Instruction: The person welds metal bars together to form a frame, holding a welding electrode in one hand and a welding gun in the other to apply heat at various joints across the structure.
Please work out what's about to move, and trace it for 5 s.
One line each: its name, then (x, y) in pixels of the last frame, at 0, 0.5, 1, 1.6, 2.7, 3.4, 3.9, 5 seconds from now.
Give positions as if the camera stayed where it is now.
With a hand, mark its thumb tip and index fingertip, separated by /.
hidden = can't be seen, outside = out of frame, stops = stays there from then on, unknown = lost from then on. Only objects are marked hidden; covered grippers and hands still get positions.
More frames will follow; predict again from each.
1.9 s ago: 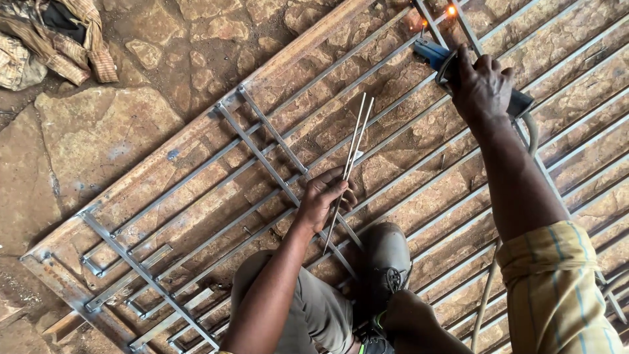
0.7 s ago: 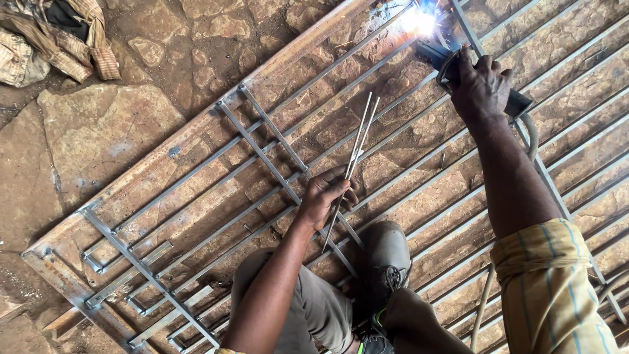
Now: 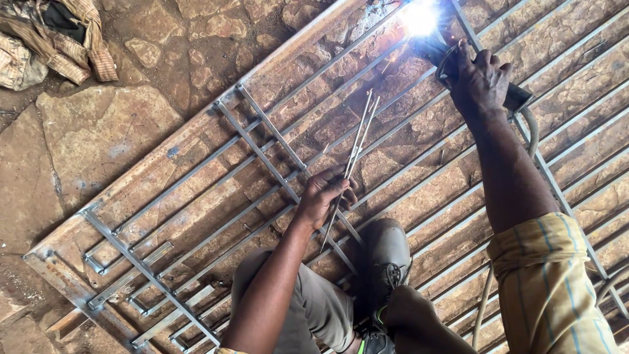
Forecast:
blue and black electrode holder: (470, 71) (469, 71) (546, 179) (620, 282) (608, 257) stops
welding electrode rod: (355, 166) (356, 168) (380, 181) (416, 203) (449, 193) (427, 187) (429, 186) (431, 182)
welding electrode rod: (347, 171) (348, 172) (374, 184) (410, 201) (446, 190) (425, 185) (428, 184) (429, 180)
left hand: (346, 182)/(351, 171) (347, 182)/(353, 173) (369, 202)/(376, 188) (403, 227)/(409, 222) (422, 212)/(432, 201) (414, 200)/(423, 184) stops
right hand: (448, 81)/(462, 39) (444, 82)/(465, 40) (520, 180)/(528, 157) (598, 269)/(609, 257) (583, 252)/(593, 233) (581, 248)/(594, 234) (581, 244)/(593, 233) (587, 253)/(594, 239)

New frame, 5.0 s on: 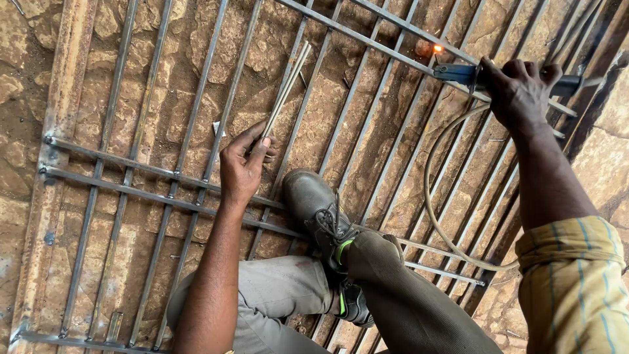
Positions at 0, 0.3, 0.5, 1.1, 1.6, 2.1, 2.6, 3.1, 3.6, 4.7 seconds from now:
blue and black electrode holder: (507, 80) (518, 91) (519, 91) (524, 84) (524, 84) (525, 85) (525, 85) (522, 85) (515, 110) (515, 109)
right hand: (489, 84)/(486, 67) (493, 93)/(497, 72) (493, 94)/(499, 72) (498, 96)/(502, 67) (495, 89)/(502, 68) (503, 96)/(504, 69) (499, 96)/(503, 63) (497, 88)/(500, 67) (499, 117)/(492, 97) (489, 117)/(488, 94)

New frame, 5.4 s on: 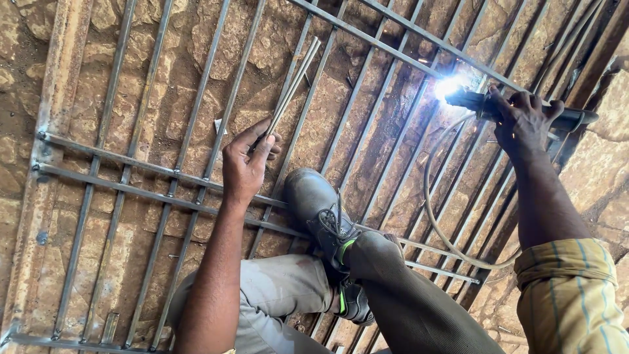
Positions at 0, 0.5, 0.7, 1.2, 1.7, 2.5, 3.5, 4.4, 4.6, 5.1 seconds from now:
blue and black electrode holder: (517, 109) (515, 112) (504, 114) (400, 186) (339, 157) (350, 164) (344, 174) (365, 171) (401, 176) (544, 242)
welding electrode rod: (278, 113) (283, 114) (294, 116) (374, 183) (358, 184) (267, 112) (205, 124) (227, 121) (306, 61) (364, 96)
welding electrode rod: (275, 112) (280, 112) (291, 115) (371, 181) (355, 185) (264, 111) (156, 135) (177, 114) (208, 116) (272, 115)
left hand: (272, 139)/(272, 120) (276, 139)/(278, 123) (285, 135)/(285, 127) (375, 196)/(360, 190) (364, 208)/(349, 180) (261, 132)/(261, 133) (191, 117)/(204, 127) (232, 124)/(239, 122) (245, 131)/(260, 119) (291, 136)/(299, 123)
right hand: (499, 127)/(492, 97) (491, 117)/(490, 94) (492, 121)/(490, 91) (415, 177)/(395, 177) (359, 170)/(346, 176) (374, 178)/(355, 181) (356, 197)/(342, 185) (365, 202)/(370, 177) (408, 198)/(399, 176) (554, 242)/(542, 231)

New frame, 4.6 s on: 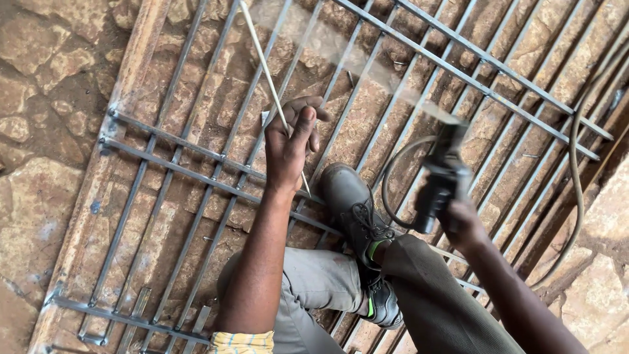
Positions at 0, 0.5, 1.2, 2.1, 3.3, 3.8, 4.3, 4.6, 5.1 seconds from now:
blue and black electrode holder: (440, 177) (588, 255) (514, 242) (515, 238) (517, 236) stops
welding electrode rod: (356, 61) (407, 99) (470, 144) (476, 145) (482, 148) stops
welding electrode rod: (275, 96) (329, 103) (335, 134) (330, 137) (331, 135) (330, 136) (330, 137) (328, 135) (311, 129)
left hand: (308, 112)/(320, 105) (347, 122)/(352, 113) (341, 141)/(351, 121) (340, 143)/(349, 121) (341, 139)/(350, 118) (339, 140)/(349, 118) (340, 140)/(349, 118) (334, 140)/(342, 116) (318, 132)/(324, 108)
right hand: (448, 197)/(436, 179) (599, 255)/(585, 244) (480, 245)/(516, 218) (484, 245)/(516, 220) (485, 241)/(517, 218) (486, 241)/(515, 220) (485, 240)/(512, 227) (485, 240)/(514, 222) (486, 240)/(515, 220)

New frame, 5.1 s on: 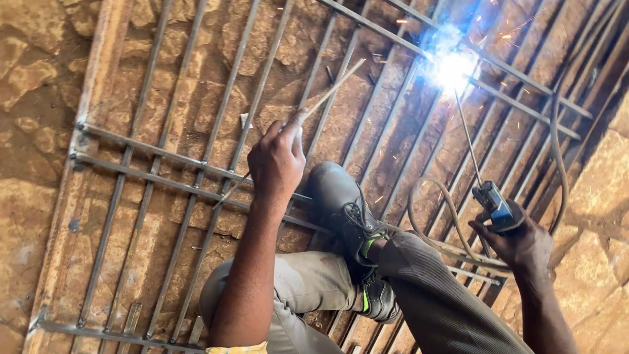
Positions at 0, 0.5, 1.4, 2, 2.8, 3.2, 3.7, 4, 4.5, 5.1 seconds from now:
blue and black electrode holder: (506, 216) (445, 77) (309, 15) (299, 11) (292, 19) (294, 22) (295, 19) (295, 18) (292, 16) (283, 16)
welding electrode rod: (468, 136) outside outside outside outside outside outside outside outside outside
welding electrode rod: (290, 132) (195, 120) (185, 148) (196, 137) (182, 143) (184, 146) (193, 153) (191, 157) stops
left hand: (297, 134)/(301, 109) (206, 130)/(203, 127) (188, 143)/(186, 141) (198, 137)/(197, 138) (195, 142)/(187, 142) (190, 145)/(189, 143) (199, 152)/(195, 148) (199, 154)/(195, 149) (194, 159)/(192, 152) (194, 156)/(190, 150)
right hand: (474, 228)/(501, 205) (410, 107)/(428, 48) (283, 59)/outside (272, 54)/(291, 3) (263, 59)/outside (267, 60)/(285, 1) (267, 61)/outside (266, 59)/outside (264, 56)/outside (256, 56)/outside

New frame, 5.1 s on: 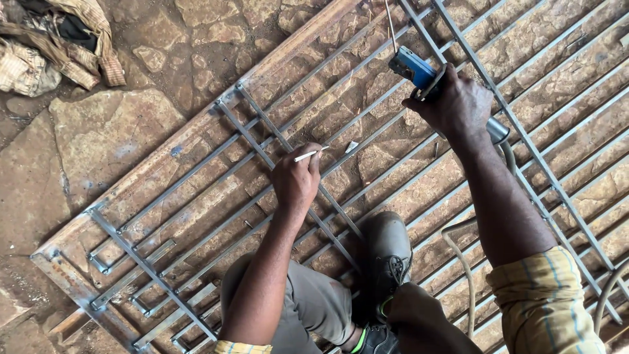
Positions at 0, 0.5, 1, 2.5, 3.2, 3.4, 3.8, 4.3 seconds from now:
blue and black electrode holder: (444, 91) (447, 90) (444, 84) (438, 88) (451, 86) (457, 84) (454, 79) (452, 78)
welding electrode rod: (390, 22) (398, 21) (396, 16) (390, 20) (408, 17) (414, 18) (411, 17) (408, 16)
welding electrode rod: (311, 153) (309, 148) (308, 147) (305, 147) (304, 144) stops
right hand: (405, 107)/(449, 74) (408, 103)/(452, 73) (405, 99)/(441, 80) (399, 102)/(433, 84) (410, 95)/(454, 66) (416, 95)/(456, 72) (414, 90)/(449, 72) (413, 90)/(450, 70)

